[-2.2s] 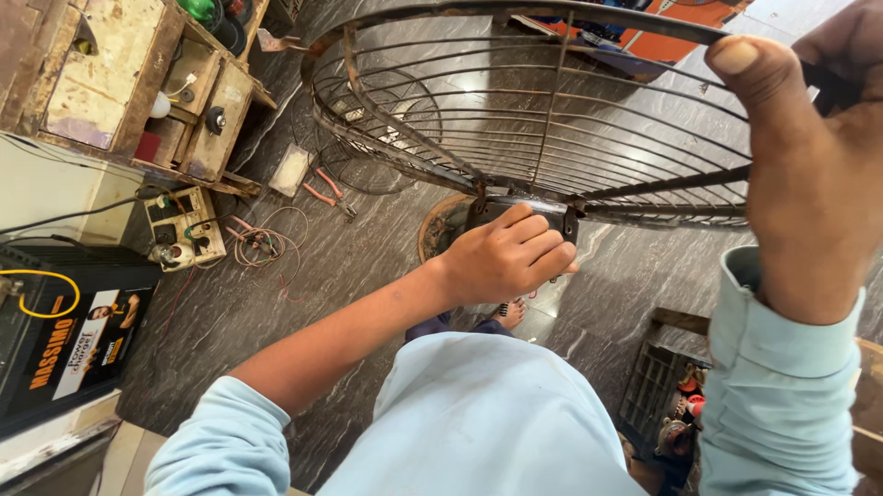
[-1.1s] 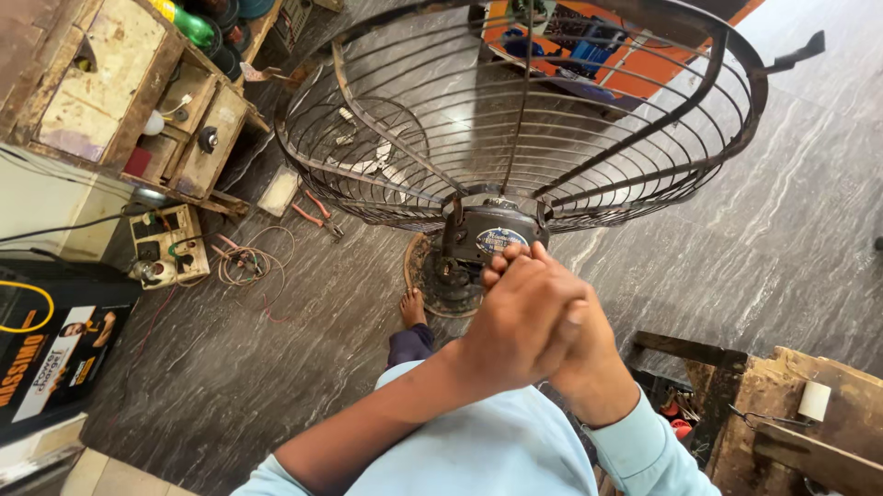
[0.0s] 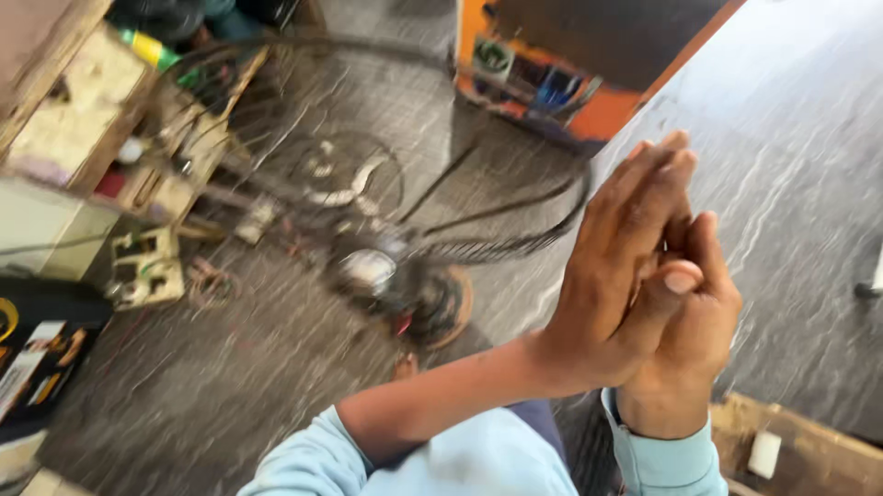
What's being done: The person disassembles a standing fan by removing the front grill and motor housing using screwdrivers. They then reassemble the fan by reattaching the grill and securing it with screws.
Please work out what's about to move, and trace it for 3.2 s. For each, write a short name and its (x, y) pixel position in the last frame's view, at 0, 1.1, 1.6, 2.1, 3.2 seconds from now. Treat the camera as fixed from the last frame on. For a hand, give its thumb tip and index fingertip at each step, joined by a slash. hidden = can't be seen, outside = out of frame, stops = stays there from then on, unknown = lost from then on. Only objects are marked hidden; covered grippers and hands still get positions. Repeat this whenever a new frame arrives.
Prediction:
left hand: (674, 257)/(653, 168) outside outside outside outside
right hand: (708, 220)/(656, 176) outside outside outside outside

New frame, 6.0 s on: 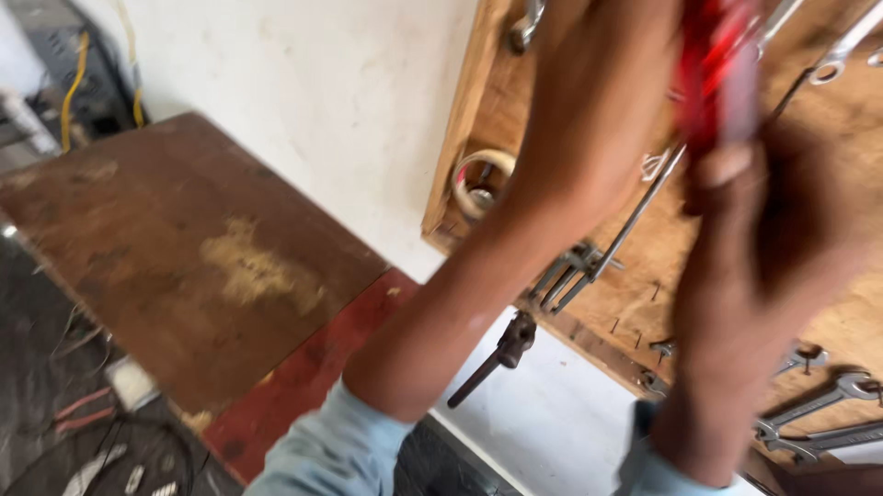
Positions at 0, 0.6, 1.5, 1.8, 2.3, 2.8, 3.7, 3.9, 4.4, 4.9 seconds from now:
red-handled screwdriver: (717, 69) (144, 378) outside outside hidden hidden hidden hidden outside outside
left hand: outside/(635, 20) outside outside unknown
right hand: (672, 187)/(689, 165) (216, 382)/(197, 345) outside outside outside unknown

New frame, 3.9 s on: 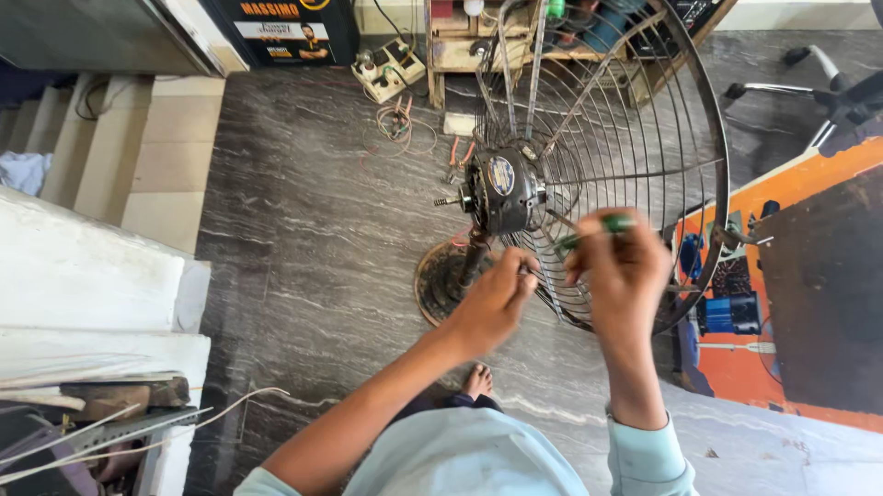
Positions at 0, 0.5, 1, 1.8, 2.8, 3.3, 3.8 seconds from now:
black standing fan with wire grill: (535, 190) (535, 190) (535, 190) (563, 182) (558, 183) (553, 186) (546, 177)
green-handled screwdriver: (586, 233) (588, 259) (584, 259) (568, 263) (551, 263) (546, 247) (541, 245)
red-handled screwdriver: hidden (513, 335) (486, 305) (428, 196) stops
left hand: (527, 274)/(527, 268) (526, 233)/(543, 256) (527, 209)/(537, 240) (527, 168)/(518, 155) stops
right hand: (576, 227)/(574, 227) (590, 262)/(596, 246) (596, 267)/(597, 258) (559, 259)/(571, 255) (544, 265)/(538, 264) (541, 250)/(547, 274) (530, 251)/(537, 272)

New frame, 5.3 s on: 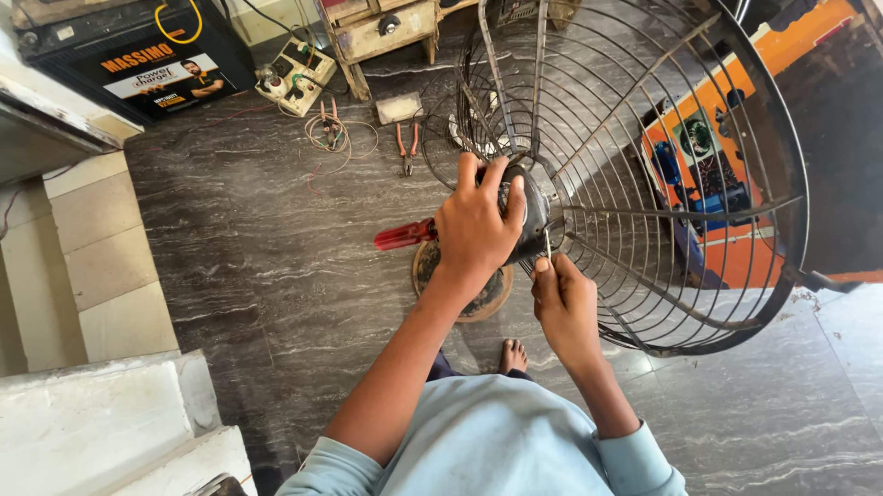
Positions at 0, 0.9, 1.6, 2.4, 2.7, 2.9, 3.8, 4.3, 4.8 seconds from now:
green-handled screwdriver: (549, 251) (548, 256) (547, 255) (558, 242) (563, 237) (564, 239) (570, 249) (584, 264) (570, 233)
left hand: (516, 182)/(503, 164) (515, 184)/(505, 168) (515, 185)/(505, 169) (517, 188)/(506, 168) (519, 188)/(507, 169) (529, 193)/(507, 170) (549, 242)/(505, 169) (551, 246)/(502, 167) (553, 239)/(499, 166)
right hand: (539, 262)/(536, 287) (542, 267)/(545, 284) (542, 270)/(557, 286) (577, 265)/(579, 268) (573, 264)/(577, 271) (579, 256)/(575, 254) (579, 267)/(597, 272) (586, 274)/(593, 258) (596, 257)/(589, 239)

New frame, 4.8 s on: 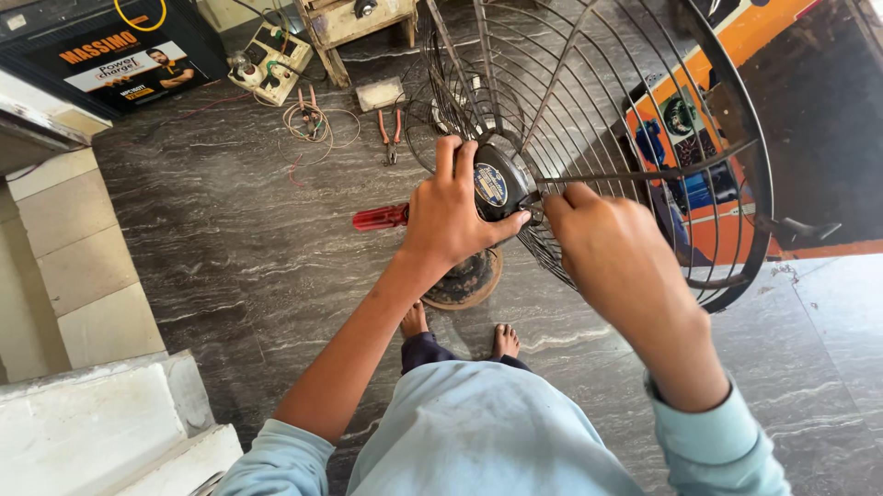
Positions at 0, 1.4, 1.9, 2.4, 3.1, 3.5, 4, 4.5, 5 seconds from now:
green-handled screwdriver: (542, 214) hidden (559, 239) (561, 251) (541, 228) (531, 220) (553, 245) (551, 243) (544, 238)
right hand: (569, 237)/(561, 219) (547, 226)/(546, 218) (552, 247)/(554, 231) (554, 257)/(562, 240) (540, 236)/(541, 225) (541, 232)/(540, 219) (544, 246)/(555, 229) (543, 244)/(551, 227) (540, 241)/(544, 223)

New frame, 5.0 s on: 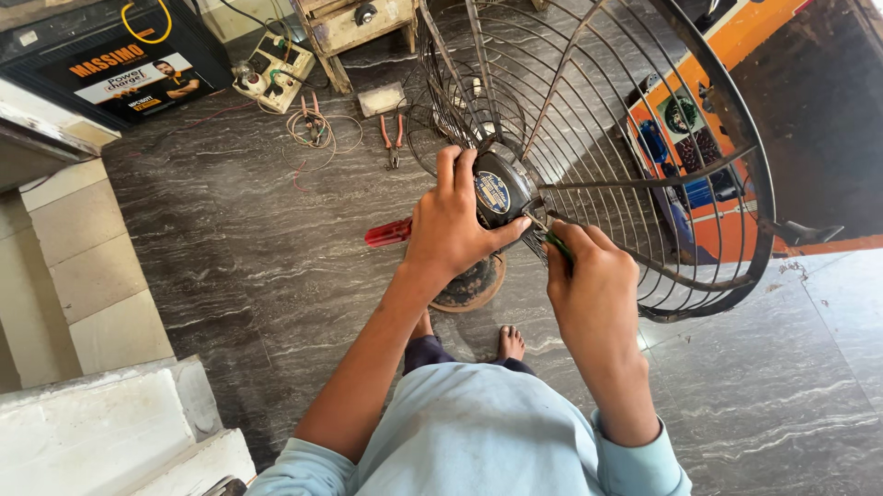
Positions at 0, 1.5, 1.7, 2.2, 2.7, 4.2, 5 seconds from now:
black standing fan with wire grill: (520, 180) (515, 184) (514, 182) (511, 181) (513, 179) (506, 163) (505, 180)
green-handled screwdriver: (553, 240) (570, 255) (572, 260) (560, 262) (561, 263) hidden (530, 195)
red-handled screwdriver: (393, 231) (388, 240) (387, 239) (385, 239) (386, 236) (387, 230) (387, 260)
left hand: (529, 224)/(464, 151) (525, 224)/(460, 154) (525, 223)/(459, 153) (523, 221)/(457, 152) (524, 219)/(459, 149) (520, 222)/(463, 153) (515, 255)/(480, 175)
right hand: (550, 243)/(553, 225) (559, 254)/(568, 233) (563, 262)/(573, 240) (554, 266)/(563, 248) (556, 263)/(565, 245) (522, 209)/(524, 193) (531, 209)/(540, 187)

